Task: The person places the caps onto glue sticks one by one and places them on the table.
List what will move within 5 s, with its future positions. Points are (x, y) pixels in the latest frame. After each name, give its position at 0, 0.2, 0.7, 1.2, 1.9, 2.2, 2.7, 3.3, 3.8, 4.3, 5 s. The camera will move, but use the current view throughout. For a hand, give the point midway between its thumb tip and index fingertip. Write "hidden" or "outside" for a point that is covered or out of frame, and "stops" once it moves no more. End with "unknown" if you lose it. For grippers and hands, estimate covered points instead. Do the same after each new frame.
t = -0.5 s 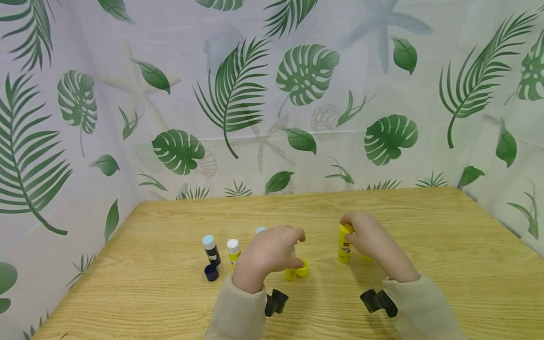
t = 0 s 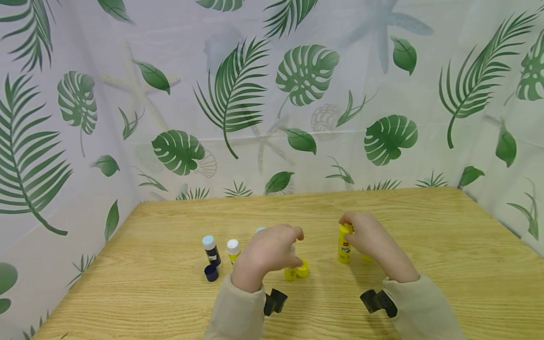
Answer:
yellow glue stick: (291, 271) (291, 271) (291, 271) (291, 271) (291, 271) (291, 271) (291, 271) (291, 271) (291, 265) (289, 263) (296, 247)
left hand: (308, 247) (307, 245) (307, 245) (306, 245) (306, 246) (306, 245) (305, 248) (302, 250) (299, 245) (297, 248) (308, 234)
right hand: (345, 224) (345, 224) (346, 223) (345, 220) (343, 219) (342, 220) (341, 221) (340, 222) (340, 223) (340, 223) (327, 234)

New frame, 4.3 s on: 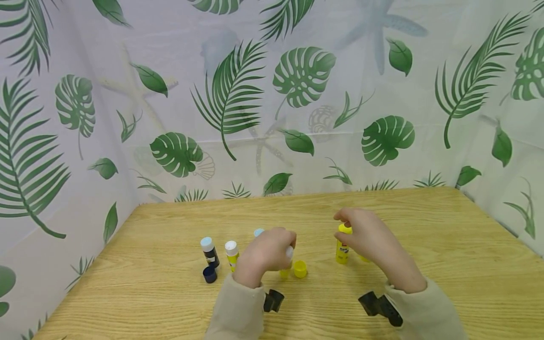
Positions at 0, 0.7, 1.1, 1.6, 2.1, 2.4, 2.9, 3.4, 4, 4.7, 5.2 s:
yellow glue stick: (286, 263) (293, 248) (298, 234) (300, 231) (300, 228) stops
yellow glue stick cap: (300, 269) (300, 269) (300, 269) (300, 269) (299, 270) (300, 273) (301, 279) (309, 261) (318, 242) (321, 229) (322, 225)
left hand: (295, 249) (305, 235) (310, 227) (315, 223) (316, 221) (313, 224) (313, 224) (314, 224) (311, 218) stops
right hand: (337, 223) (325, 234) (311, 252) (302, 257) (302, 263) (304, 266) (308, 272) (312, 255) (319, 238) (321, 225) (322, 223)

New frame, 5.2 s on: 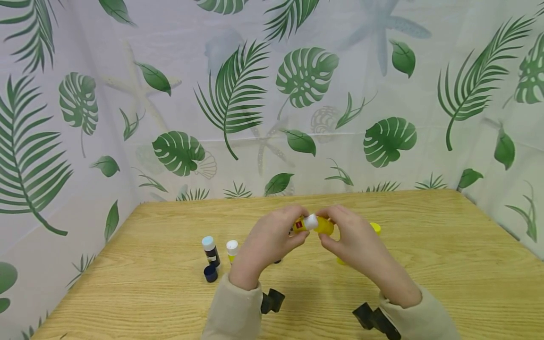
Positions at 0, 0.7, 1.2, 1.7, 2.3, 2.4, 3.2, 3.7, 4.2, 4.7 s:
yellow glue stick cap: (325, 226) (323, 224) (320, 227) (321, 228) (320, 227) (319, 228) (317, 220) (317, 221) (314, 224) (312, 223)

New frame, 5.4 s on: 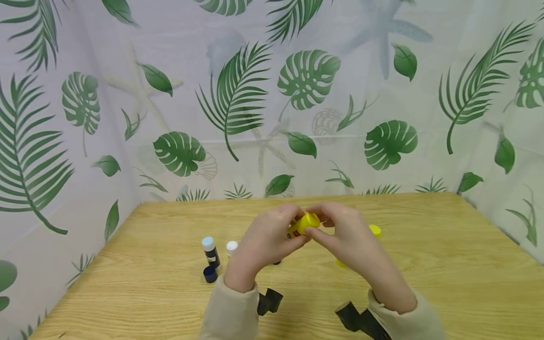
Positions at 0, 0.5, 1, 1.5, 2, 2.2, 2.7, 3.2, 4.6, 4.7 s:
yellow glue stick: (298, 230) (296, 239) (307, 244) (313, 249) stops
yellow glue stick cap: (309, 222) (308, 226) (312, 231) stops
left hand: (313, 225) (309, 233) (309, 235) (310, 235) (310, 236) (310, 235) (308, 236) (302, 229) (278, 229) (276, 231)
right hand: (311, 218) (309, 223) (312, 227) (316, 231) (316, 232) (316, 231) (316, 230) (315, 230) (309, 227) (309, 228)

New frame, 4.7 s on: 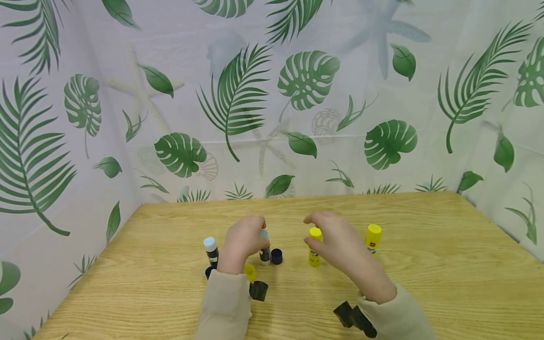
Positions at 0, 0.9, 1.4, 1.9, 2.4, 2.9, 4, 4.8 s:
dark blue glue stick: (265, 250) (265, 249) (267, 242) (266, 237) stops
right hand: (310, 227) (308, 230) (308, 231) (303, 225) (291, 224) (281, 243) (283, 259) (287, 260)

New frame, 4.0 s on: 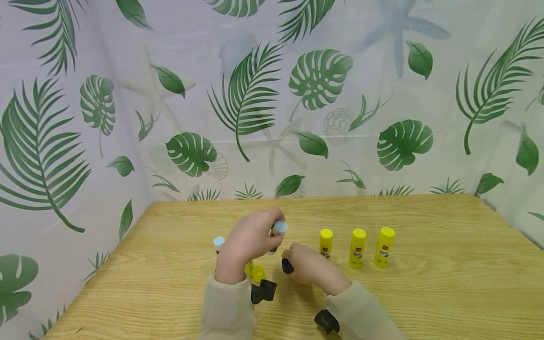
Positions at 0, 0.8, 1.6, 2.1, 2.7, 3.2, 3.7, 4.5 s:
dark blue glue stick: (277, 235) (277, 234) (280, 232) (288, 228) (290, 230) (289, 230) (288, 232) (289, 224)
dark blue glue stick cap: (287, 266) (289, 268) (310, 236) (312, 217) (306, 213) (301, 218) (300, 220) (304, 218)
left hand: (290, 226) (290, 225) (294, 223) (302, 221) (307, 214) (307, 215) (305, 226) (308, 220)
right hand: (293, 261) (297, 262) (307, 231) (313, 214) (311, 210) (306, 214) (305, 217) (310, 214)

